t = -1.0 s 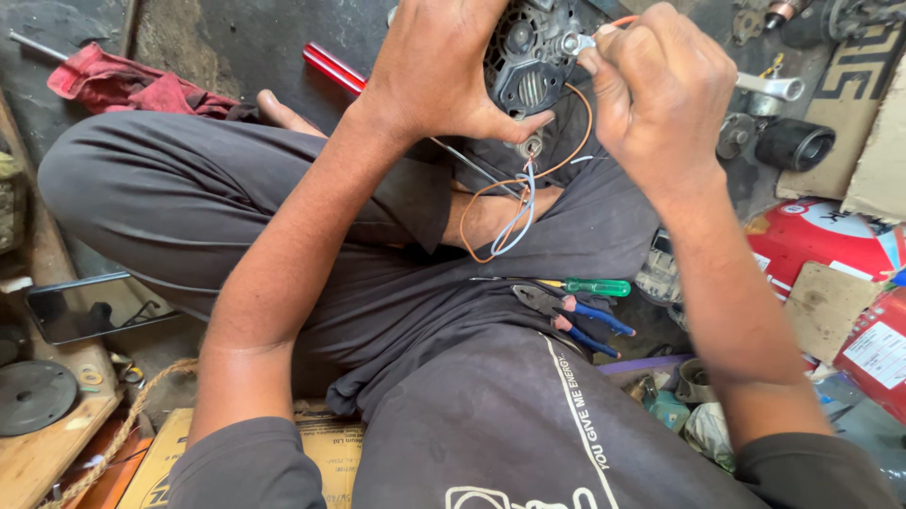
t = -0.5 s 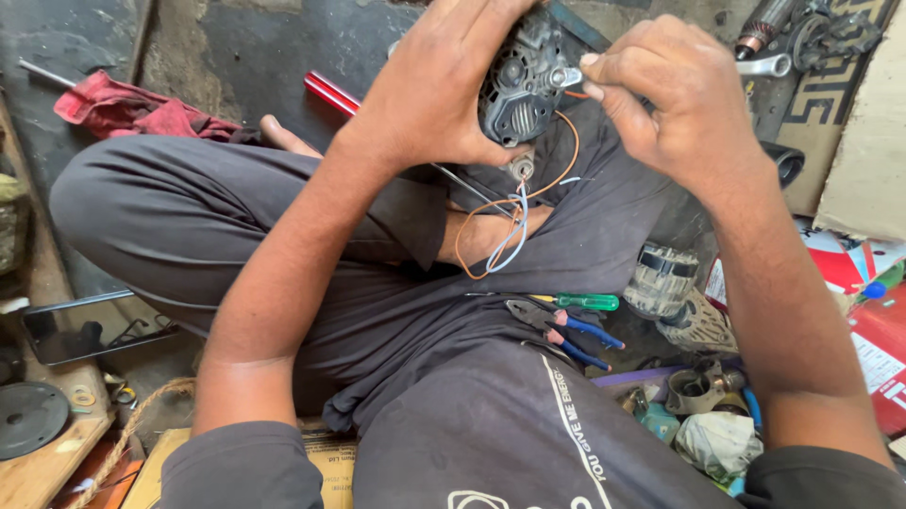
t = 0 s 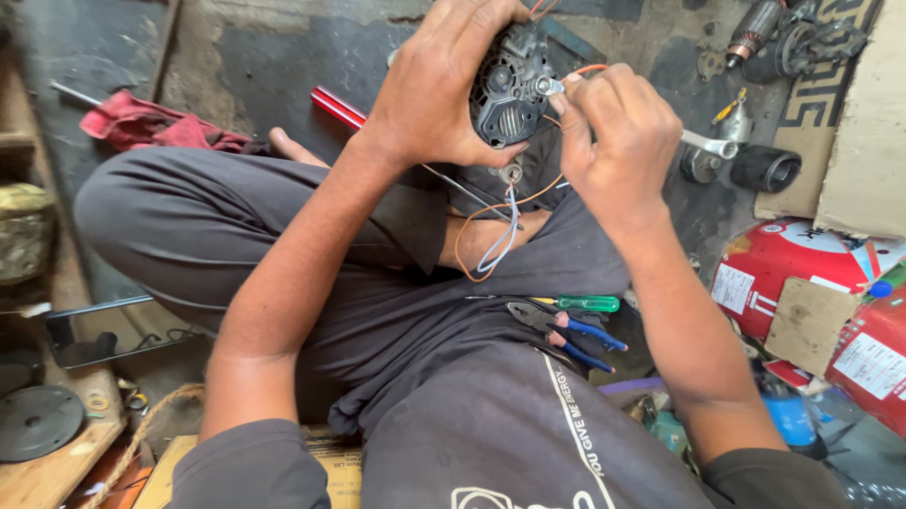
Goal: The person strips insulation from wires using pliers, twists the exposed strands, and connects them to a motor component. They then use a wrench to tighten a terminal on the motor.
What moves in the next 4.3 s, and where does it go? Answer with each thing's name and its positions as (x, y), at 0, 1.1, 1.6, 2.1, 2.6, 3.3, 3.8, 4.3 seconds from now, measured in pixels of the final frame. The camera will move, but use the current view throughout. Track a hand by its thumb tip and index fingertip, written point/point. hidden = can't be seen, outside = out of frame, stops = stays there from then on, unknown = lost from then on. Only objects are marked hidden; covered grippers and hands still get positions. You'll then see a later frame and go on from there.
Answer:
grey metal alternator with attached wires: (507, 88) (517, 35) (514, 43) (493, 37) (482, 61) (511, 83) (506, 83) (506, 93)
silver ring wrench: (637, 120) outside stops
left hand: (513, 140)/(516, 16) (543, 91)/outside (539, 9)/outside (508, 7)/outside (490, 30)/outside (502, 50)/outside (512, 50)/outside (474, 8)/outside
right hand: (557, 96)/(578, 103) (543, 130)/(571, 83) outside/(606, 0) outside (466, 161)/(524, 103) (503, 157)/(544, 109) (507, 158)/(556, 131) (499, 183)/(562, 135)

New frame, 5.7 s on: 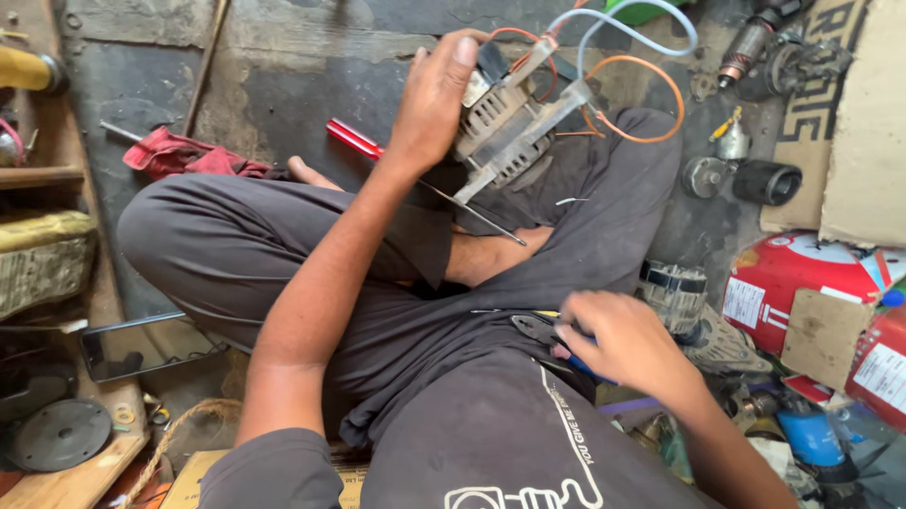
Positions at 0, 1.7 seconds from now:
grey metal alternator with attached wires: (512, 120) (487, 156)
right hand: (559, 337)/(571, 323) (664, 228)/(696, 211)

